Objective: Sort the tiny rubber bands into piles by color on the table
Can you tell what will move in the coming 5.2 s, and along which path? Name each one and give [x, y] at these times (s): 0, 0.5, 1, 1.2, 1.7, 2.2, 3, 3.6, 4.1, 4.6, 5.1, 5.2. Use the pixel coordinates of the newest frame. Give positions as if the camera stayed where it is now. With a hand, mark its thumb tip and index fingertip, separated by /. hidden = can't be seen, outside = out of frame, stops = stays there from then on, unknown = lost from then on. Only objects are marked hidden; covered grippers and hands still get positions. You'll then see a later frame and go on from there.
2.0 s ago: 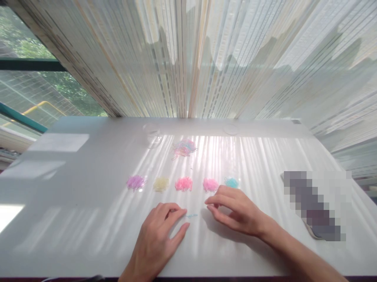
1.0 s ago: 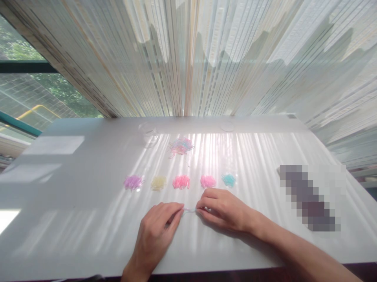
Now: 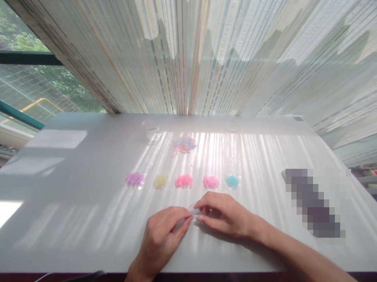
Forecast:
light blue rubber band: [195, 213] [196, 215] [195, 217] [195, 216] [196, 218] [197, 219] [196, 217] [245, 161] [244, 166] [241, 174] [240, 169] [238, 170]
left hand: [188, 217]/[192, 216] [186, 218]/[193, 220] [189, 218]/[192, 218] [189, 219]/[192, 219] [190, 217]/[192, 220] [189, 217]/[192, 220] [188, 217]/[190, 219] [185, 217]/[189, 217] [183, 214]/[188, 215] [181, 210]/[185, 211] [177, 215]/[181, 208] [178, 214]/[181, 208]
right hand: [199, 217]/[195, 211] [198, 219]/[195, 215] [198, 219]/[197, 220] [200, 217]/[199, 220] [201, 219]/[198, 220] [203, 218]/[201, 221] [203, 217]/[201, 219] [251, 162]/[249, 166] [247, 167]/[248, 173] [244, 174]/[246, 180] [244, 171]/[243, 175] [242, 172]/[242, 175]

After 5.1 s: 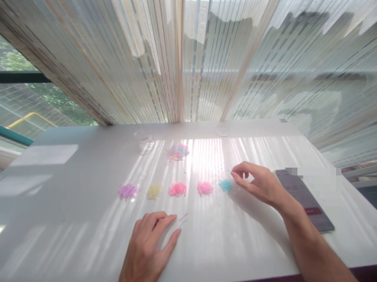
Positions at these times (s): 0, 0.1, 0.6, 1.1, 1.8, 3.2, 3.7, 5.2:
light blue rubber band: [230, 173] [228, 174] [228, 178] [228, 186] hidden hidden hidden hidden
light blue rubber band: [183, 222] [183, 222] [183, 222] [183, 222] hidden [191, 227] stops
left hand: [171, 227]/[174, 219] [171, 225]/[174, 218] [175, 224]/[179, 223] [174, 225]/[178, 220] [178, 224]/[180, 224] [186, 228]/[187, 231] [185, 229]/[189, 230] [185, 231]/[188, 234]
right hand: [234, 175]/[234, 179] [232, 176]/[233, 179] [231, 176]/[233, 184] [229, 186]/[233, 193] [204, 217]/[203, 220] [195, 230]/[192, 230] [194, 230]/[193, 230] [198, 228]/[196, 230]

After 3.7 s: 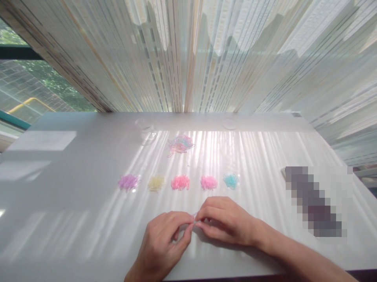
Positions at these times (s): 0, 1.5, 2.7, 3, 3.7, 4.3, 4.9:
light blue rubber band: [194, 222] [197, 223] [242, 176] [236, 174] [236, 174] hidden hidden
left hand: [188, 223]/[192, 225] [188, 225]/[191, 228] [186, 216]/[188, 221] [186, 216]/[188, 222] [186, 217]/[189, 222] [186, 219]/[189, 222] [190, 223]/[193, 221]
right hand: [199, 226]/[197, 226] [203, 224]/[200, 226] [243, 175]/[245, 182] [238, 172]/[238, 177] [239, 172]/[239, 179] [206, 220]/[201, 210] [199, 223]/[196, 225]

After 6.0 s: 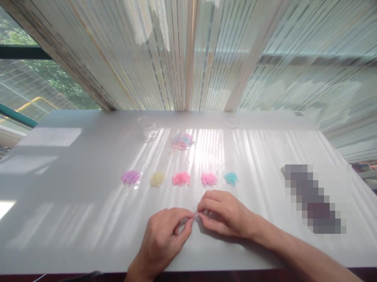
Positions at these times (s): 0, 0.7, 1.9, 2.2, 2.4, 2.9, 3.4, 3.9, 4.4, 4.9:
purple rubber band: [196, 215] [194, 217] [195, 214] [195, 212] [195, 211] [195, 212] [196, 212] [175, 190] [149, 187] [133, 183]
left hand: [189, 217]/[193, 219] [189, 218]/[192, 220] [189, 216]/[192, 218] [188, 215]/[190, 219] [187, 215]/[190, 219] [185, 215]/[188, 218] [186, 214]/[189, 218] [166, 194]/[169, 196] [143, 190]/[143, 190] [128, 189]/[128, 188]
right hand: [201, 215]/[200, 219] [200, 220]/[197, 222] [197, 217]/[196, 217] [201, 213]/[197, 216] [203, 212]/[198, 217] [203, 210]/[200, 214] [204, 209]/[202, 213] [205, 210]/[206, 216] [204, 209]/[205, 215] [203, 206]/[204, 214]

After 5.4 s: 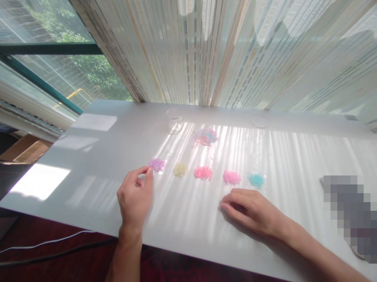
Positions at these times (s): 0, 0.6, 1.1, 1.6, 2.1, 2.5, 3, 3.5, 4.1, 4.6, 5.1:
left hand: [149, 171]/[149, 170] [203, 125]/[201, 120] [208, 141]/[207, 134] [195, 142]/[194, 137] [199, 146]/[208, 125] [202, 145]/[212, 128] [204, 143]/[212, 129] [208, 145]/[214, 138] [209, 137]/[214, 137] [213, 136]/[213, 133] [207, 145]/[212, 131]
right hand: [225, 204]/[225, 211] [285, 155]/[276, 156] [285, 148]/[273, 154] [278, 150]/[270, 155] [278, 151]/[269, 156] [276, 151]/[269, 156] [275, 153]/[268, 157] [275, 153]/[267, 157] [274, 153]/[268, 157] [268, 152]/[262, 156] [239, 146]/[237, 143]

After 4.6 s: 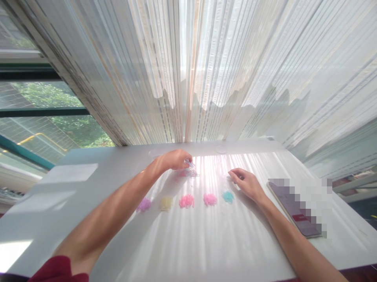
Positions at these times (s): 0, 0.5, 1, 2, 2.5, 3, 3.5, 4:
clump of mixed-color rubber bands: [188, 168] [189, 170] [189, 169] [187, 167] [187, 165] [188, 169] [187, 168] [181, 166]
left hand: [190, 167]/[190, 164] [186, 176]/[189, 163] [188, 172]/[188, 166] [185, 165]/[185, 159] [187, 166]/[188, 161] [189, 166]/[188, 163] [181, 163]/[180, 163] [174, 162]/[175, 163]
right hand: [230, 173]/[229, 176] [211, 171]/[209, 169] [186, 168]/[188, 165] [186, 161]/[186, 158] [184, 160]/[184, 158] [190, 165]/[186, 164] [183, 181]/[181, 164] [177, 173]/[177, 173]

